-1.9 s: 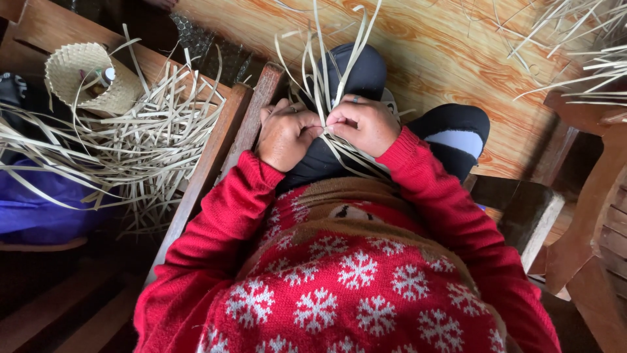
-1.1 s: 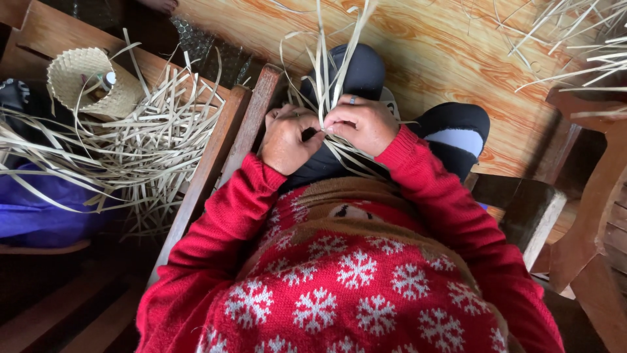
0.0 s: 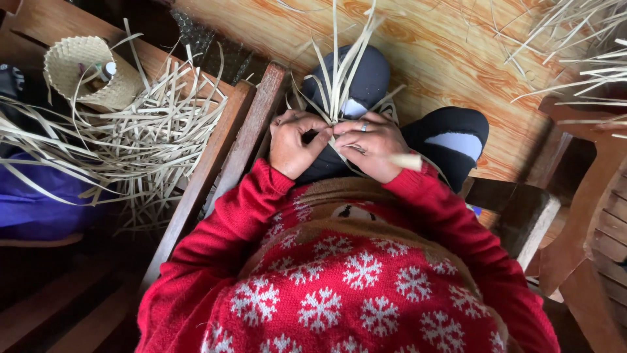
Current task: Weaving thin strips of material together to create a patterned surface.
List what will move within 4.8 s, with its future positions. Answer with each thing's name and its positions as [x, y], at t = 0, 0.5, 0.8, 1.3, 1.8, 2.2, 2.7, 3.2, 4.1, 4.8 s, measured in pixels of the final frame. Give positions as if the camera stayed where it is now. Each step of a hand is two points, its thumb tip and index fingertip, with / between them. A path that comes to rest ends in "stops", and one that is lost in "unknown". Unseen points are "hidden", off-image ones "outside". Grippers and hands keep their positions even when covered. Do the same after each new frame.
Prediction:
right hand: [338, 144]/[338, 147] [339, 139]/[341, 139] [341, 129]/[339, 132] [347, 130]/[352, 127] [357, 168]/[347, 167] [338, 132]/[336, 123] [335, 129]/[333, 132] [328, 124]/[327, 119] [329, 153]/[332, 148] [339, 155]/[346, 149]

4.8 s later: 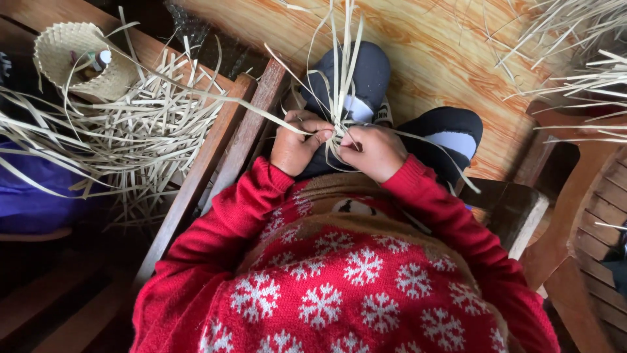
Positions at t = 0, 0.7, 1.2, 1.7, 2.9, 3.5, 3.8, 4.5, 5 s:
partly woven bunch of pale strips: [338, 132] [339, 132] [338, 129] [336, 129] [339, 135] [332, 138] [337, 133] [352, 122] [376, 106]
left hand: [331, 132]/[331, 127] [332, 132]/[330, 128] [333, 130]/[331, 123] [336, 135]/[332, 130] [331, 130]/[330, 134] [334, 134]/[330, 137] [330, 131]/[331, 135] [349, 121]/[350, 124] [195, 22]/[206, 25]
right hand: [339, 151]/[346, 145] [508, 47]/[454, 13] [346, 130]/[342, 126] [334, 131]/[338, 135] [346, 154]/[340, 152] [321, 129]/[321, 126] [347, 133]/[346, 128] [350, 127]/[344, 124] [355, 109]/[356, 121]

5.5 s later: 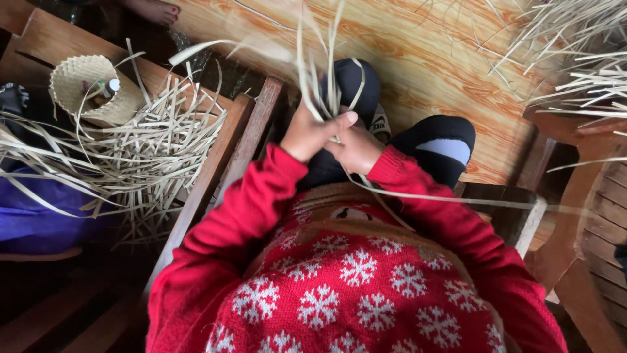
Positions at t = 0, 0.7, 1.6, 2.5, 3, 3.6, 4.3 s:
partly woven bunch of pale strips: [335, 127] [337, 126] [344, 138] [341, 139] stops
left hand: [350, 117]/[324, 77] [300, 108]/[298, 106] [338, 134]/[340, 134] [336, 135]/[339, 134] [335, 135]/[340, 132] [330, 137]/[336, 135] [331, 137]/[336, 137]
right hand: [324, 139]/[329, 146] [329, 147]/[340, 154] [413, 183]/[410, 153] [332, 158]/[336, 153] [340, 151]/[348, 148] [335, 148]/[339, 146] [336, 134]/[334, 130]

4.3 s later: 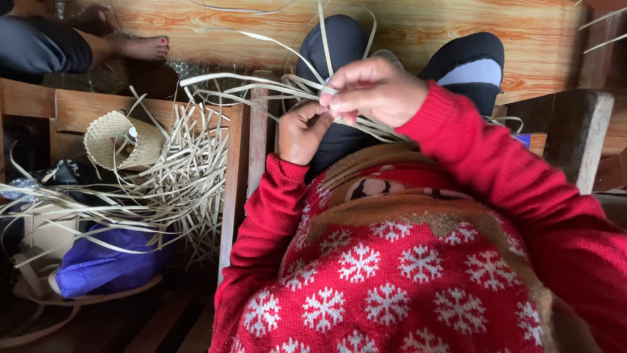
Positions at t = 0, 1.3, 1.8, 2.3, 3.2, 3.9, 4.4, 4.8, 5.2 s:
partly woven bunch of pale strips: [336, 111] [334, 110] [330, 111] [328, 117] [317, 118] stops
single pale weaving strip: hidden hidden hidden hidden [96, 209] [346, 117] [314, 95] [328, 74] [298, 148]
left hand: [333, 114]/[337, 111] [328, 112]/[328, 114] [330, 111]/[328, 107] [310, 99]/[290, 89] [117, 184]/[124, 186] [313, 125]/[318, 119] [213, 125]/[215, 124] [232, 129]/[217, 127] [259, 93]/[282, 86]
right hand: [330, 112]/[327, 108] [428, 7]/[435, 21] [341, 124]/[350, 121] [345, 130]/[362, 124] [372, 98]/[397, 108] [372, 111]/[361, 112] [419, 66]/[413, 68] [375, 60]/[374, 65] [326, 177]/[315, 165]

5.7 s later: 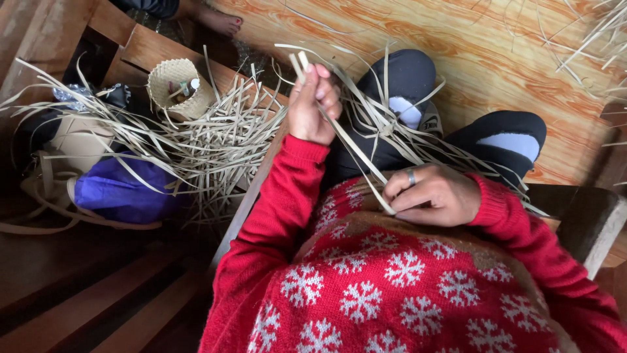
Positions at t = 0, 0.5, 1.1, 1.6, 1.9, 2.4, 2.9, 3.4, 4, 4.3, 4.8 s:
single pale weaving strip: [355, 149] [340, 129] [359, 120] [402, 143] [435, 99] [374, 142] [378, 150] hidden hidden hidden hidden
left hand: [310, 68]/[325, 74] [254, 66]/[271, 72] [296, 74]/[250, 40] [391, 144]/[391, 146] [375, 127]/[375, 133] [368, 128]/[369, 134] [374, 155]/[373, 155] [382, 133]/[381, 128] [383, 128]/[385, 123] [382, 132]/[382, 129] [378, 133]/[379, 131]
right hand: [396, 215]/[387, 212] [405, 160]/[394, 143] [408, 147]/[408, 139] [423, 141]/[417, 137] [477, 97]/[464, 92] [385, 125]/[382, 123] [382, 148]/[382, 143] [385, 129]/[387, 128] [385, 130]/[386, 126] [386, 129]/[387, 124] [389, 140]/[396, 140]

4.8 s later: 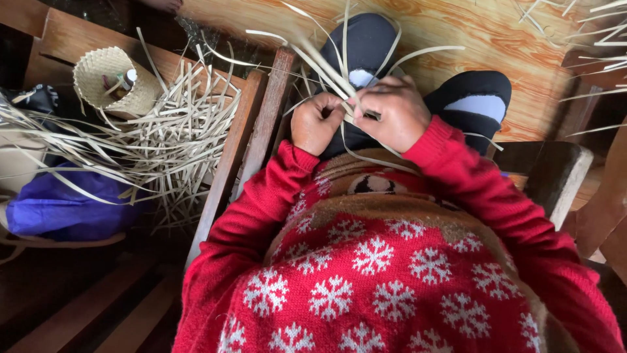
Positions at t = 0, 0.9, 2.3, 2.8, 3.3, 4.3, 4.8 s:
partly woven bunch of pale strips: [349, 110] [351, 112] [354, 113] [355, 117] [348, 116] [337, 116] [335, 112]
left hand: [343, 109]/[344, 107] [344, 109]/[344, 108] [351, 113]/[347, 118] [350, 115]/[346, 112] [342, 110]/[339, 108] [280, 109]/[283, 94] [144, 154]/[122, 152]
right hand: [354, 116]/[361, 115] [355, 122]/[354, 118] [359, 135]/[365, 134] [371, 95]/[365, 83] [357, 148]/[370, 148] [352, 140]/[349, 137] [358, 144]/[354, 141]

